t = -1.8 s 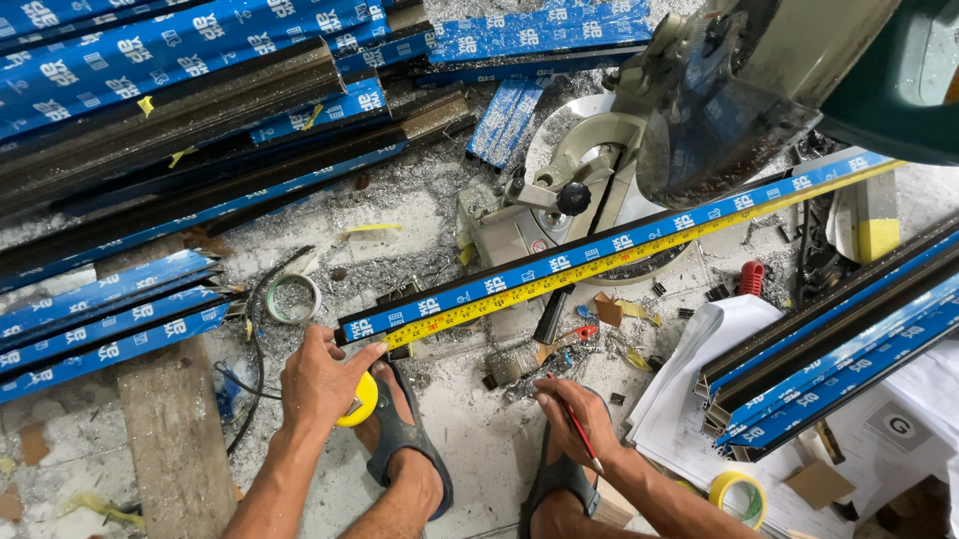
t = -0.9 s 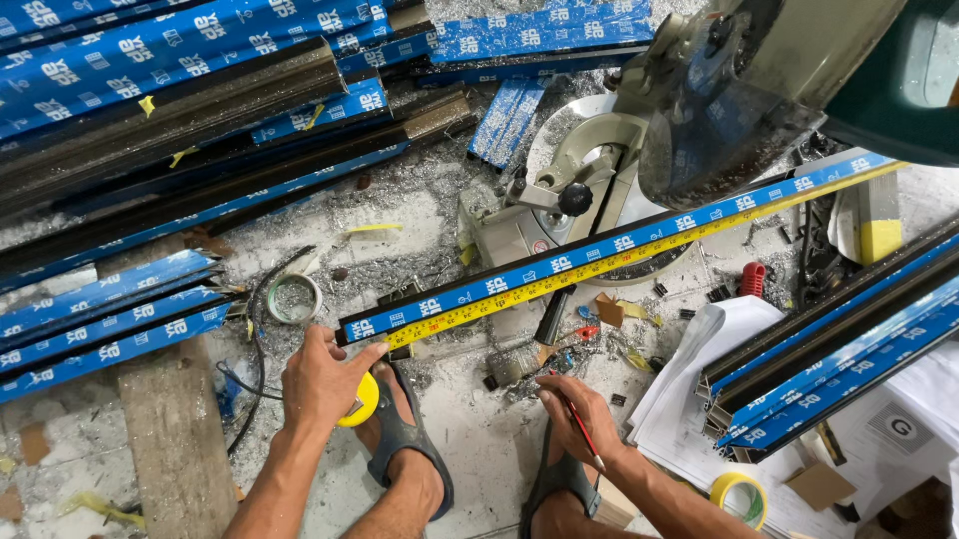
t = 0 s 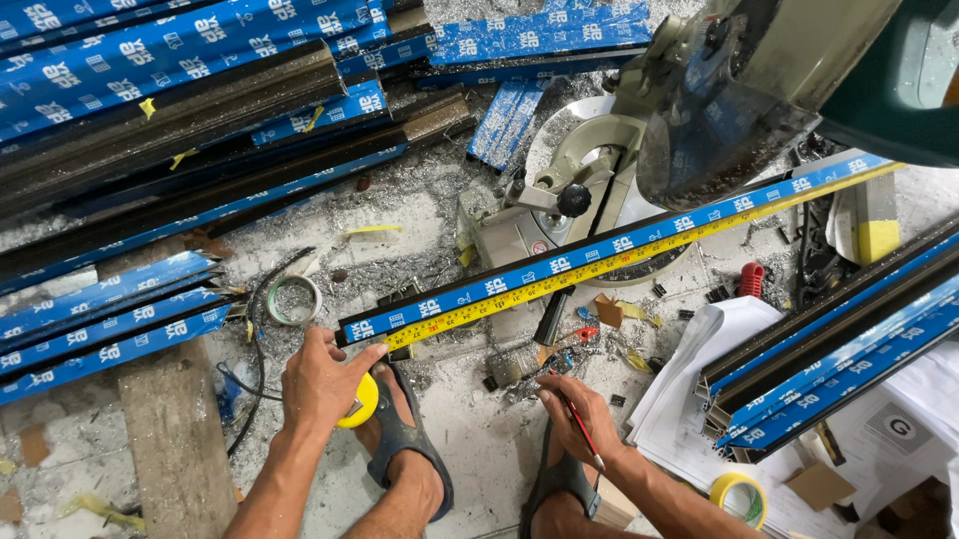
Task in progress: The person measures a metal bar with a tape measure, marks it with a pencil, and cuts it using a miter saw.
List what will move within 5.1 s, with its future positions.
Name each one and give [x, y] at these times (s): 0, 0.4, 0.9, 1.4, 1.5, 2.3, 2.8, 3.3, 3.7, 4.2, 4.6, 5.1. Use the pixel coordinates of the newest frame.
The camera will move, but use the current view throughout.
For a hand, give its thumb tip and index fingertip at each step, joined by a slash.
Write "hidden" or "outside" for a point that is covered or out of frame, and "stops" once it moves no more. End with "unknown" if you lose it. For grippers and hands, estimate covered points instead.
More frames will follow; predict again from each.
long black metal bar with blue film: [614, 244] [615, 245] [614, 244] [613, 244] [612, 244] [614, 246] [614, 246] [614, 246] [614, 246] [625, 274] [535, 396] [419, 445]
yellow tape measure: [357, 400] [357, 401] [357, 400] [356, 400] [356, 400] [358, 448] [425, 440] [452, 425] [462, 417] stops
red pencil: [583, 431] [582, 434] [582, 433] [581, 432] [581, 432] [632, 331] [649, 364] [515, 470] [547, 412] stops
left hand: [382, 347]/[335, 343] [382, 346]/[335, 343] [382, 347]/[334, 343] [382, 347]/[335, 342] [382, 347]/[334, 343] [398, 394]/[372, 399] [466, 394]/[447, 396] [475, 381]/[451, 389] [477, 391]/[460, 380] [505, 342]/[514, 335] [432, 347]/[472, 351] [309, 321]/[345, 323]
right hand: [543, 395]/[538, 381] [544, 395]/[538, 382] [543, 395]/[538, 382] [543, 394]/[537, 382] [543, 394]/[536, 382] [622, 312]/[602, 305] [605, 339]/[590, 327] [546, 445]/[527, 392] [672, 267]/[683, 224] [646, 274]/[639, 254] [583, 362]/[580, 313] [676, 361]/[694, 375]

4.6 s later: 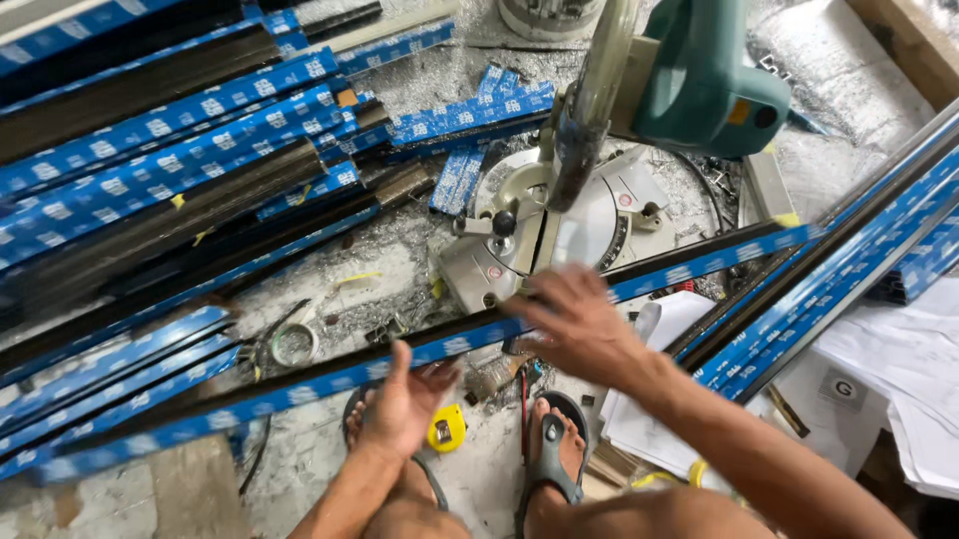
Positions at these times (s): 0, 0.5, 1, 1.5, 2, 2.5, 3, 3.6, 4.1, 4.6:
long black metal bar with blue film: [457, 340] [371, 373] [367, 266] [721, 260] outside [588, 349] [478, 350] [441, 333] [423, 326] [415, 336]
left hand: [400, 345]/[437, 351] [299, 325]/[329, 332] [286, 161]/[314, 181] [711, 180]/[678, 156] outside/[927, 208] [557, 376]/[522, 344] [479, 388]/[459, 370] [442, 376]/[430, 360] [431, 356]/[420, 365] [436, 363]/[412, 375]
right hand: [520, 340]/[510, 300] [592, 329]/[616, 343] [520, 340]/[529, 327] [639, 236]/[638, 232] outside/[938, 212] [628, 302]/[619, 321] [536, 325]/[552, 352] [439, 369]/[457, 333] [439, 345]/[446, 305] [482, 317]/[483, 335]

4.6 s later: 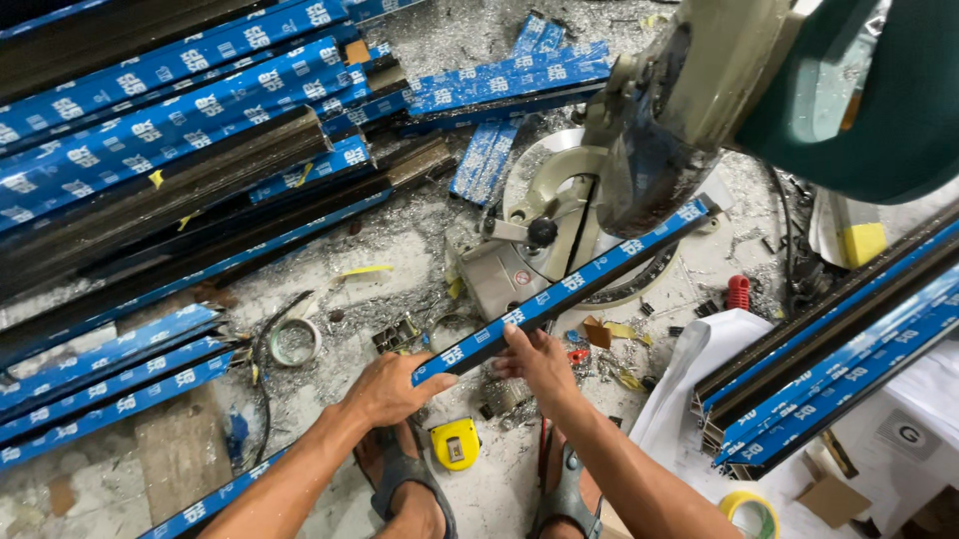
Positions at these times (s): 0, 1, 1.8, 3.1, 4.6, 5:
long black metal bar with blue film: [435, 367] [400, 373] [342, 349] [322, 345] stops
left hand: [454, 381]/[426, 390] [433, 386]/[406, 380] [397, 351]/[374, 334] [488, 283]/[469, 252] stops
right hand: [508, 327]/[506, 343] [477, 348]/[488, 333] [463, 362]/[461, 311] [544, 257]/[533, 221] [870, 16]/outside [842, 51]/outside

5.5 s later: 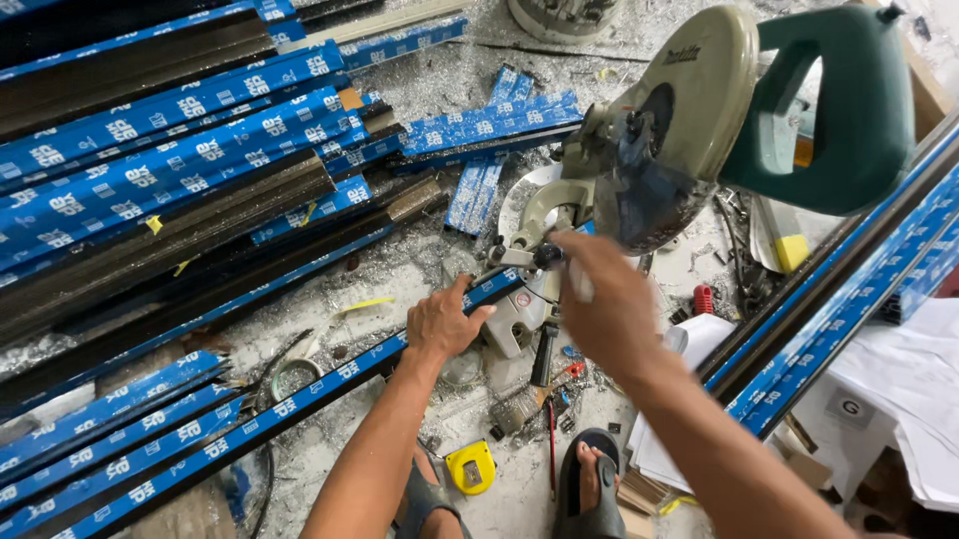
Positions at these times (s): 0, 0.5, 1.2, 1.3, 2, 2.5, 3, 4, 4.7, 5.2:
long black metal bar with blue film: [322, 389] [342, 375] [338, 378] [339, 379] [340, 379] [320, 388] stops
miter saw with green handle: [689, 157] [689, 157] [689, 157] [689, 157] [683, 154] [656, 206] [640, 224] [634, 224] [626, 228] [618, 228]
left hand: [488, 310]/[469, 285] [489, 307]/[469, 285] [500, 301]/[472, 279] [500, 301]/[472, 278] [504, 298]/[467, 268] [498, 301]/[467, 274] stops
right hand: [561, 263]/[554, 230] [552, 279]/[540, 282] [522, 259]/[548, 252] [530, 268]/[544, 252] [823, 81]/[880, 25] [726, 243]/[824, 146] [667, 309]/[743, 254] [652, 321]/[720, 277] [637, 329]/[698, 293] [624, 336]/[678, 310]

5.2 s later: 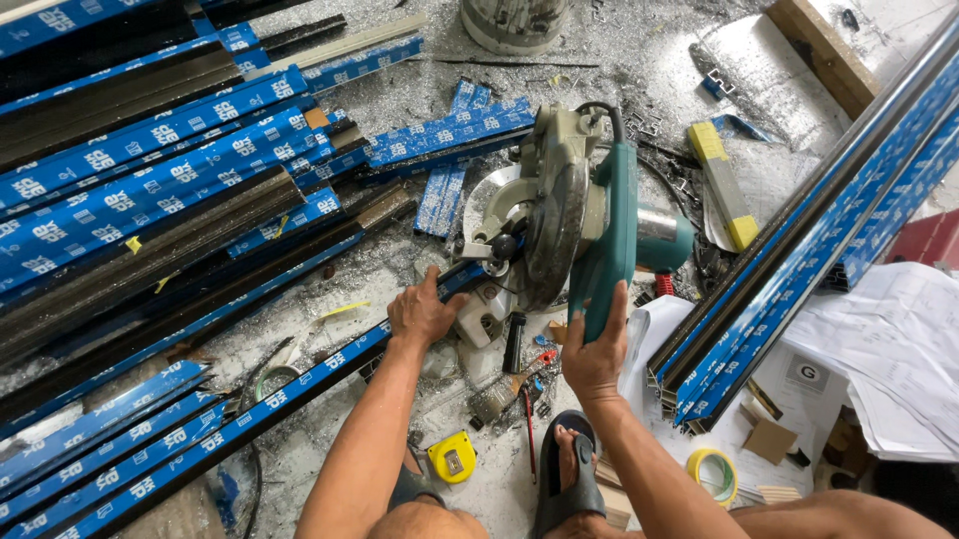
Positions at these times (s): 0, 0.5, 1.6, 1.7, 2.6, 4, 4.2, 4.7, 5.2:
long black metal bar with blue film: [300, 386] [316, 377] [296, 392] [300, 390] [329, 358] [311, 387] [310, 386] [302, 390] [298, 393]
miter saw with green handle: [574, 219] [594, 183] [607, 144] [595, 141] [607, 151] stops
left hand: [465, 297]/[436, 269] [468, 298]/[440, 279] [406, 322]/[373, 312] [404, 323]/[369, 316] [410, 311]/[380, 324] [397, 327]/[373, 332] [400, 328]/[381, 339] stops
right hand: [580, 314]/[623, 284] [638, 208]/[702, 115] [667, 94]/outside [671, 87]/[719, 2] unknown

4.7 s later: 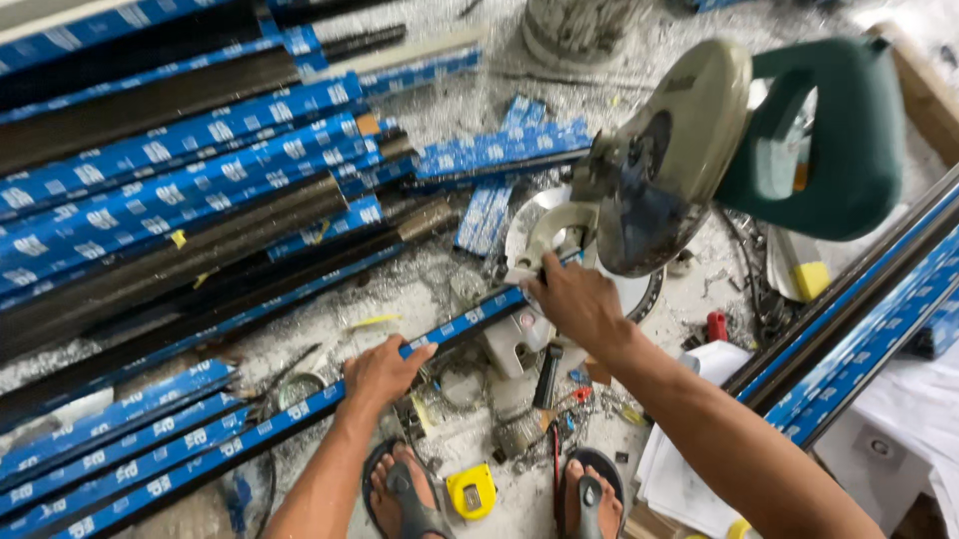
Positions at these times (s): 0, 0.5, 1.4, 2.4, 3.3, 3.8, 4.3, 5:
long black metal bar with blue film: [327, 400] [322, 404] [414, 404] [404, 413] [358, 382] [367, 376] [356, 379] [335, 399]
miter saw with green handle: [686, 177] [686, 177] [686, 177] [686, 177] [686, 177] [686, 177] [693, 171] [589, 240]
left hand: [430, 345]/[407, 349] [437, 347]/[412, 354] [487, 373]/[449, 391] [498, 377]/[459, 383] [506, 315]/[469, 295] [511, 313]/[476, 300] [516, 310]/[474, 285] [518, 313]/[481, 292]
right hand: [524, 288]/[547, 272] [519, 330]/[521, 341] [552, 333]/[545, 341] [517, 347]/[516, 373] [723, 320]/[707, 325] [563, 366]/[559, 359] [844, 113]/[930, 51] [679, 331]/[763, 272]

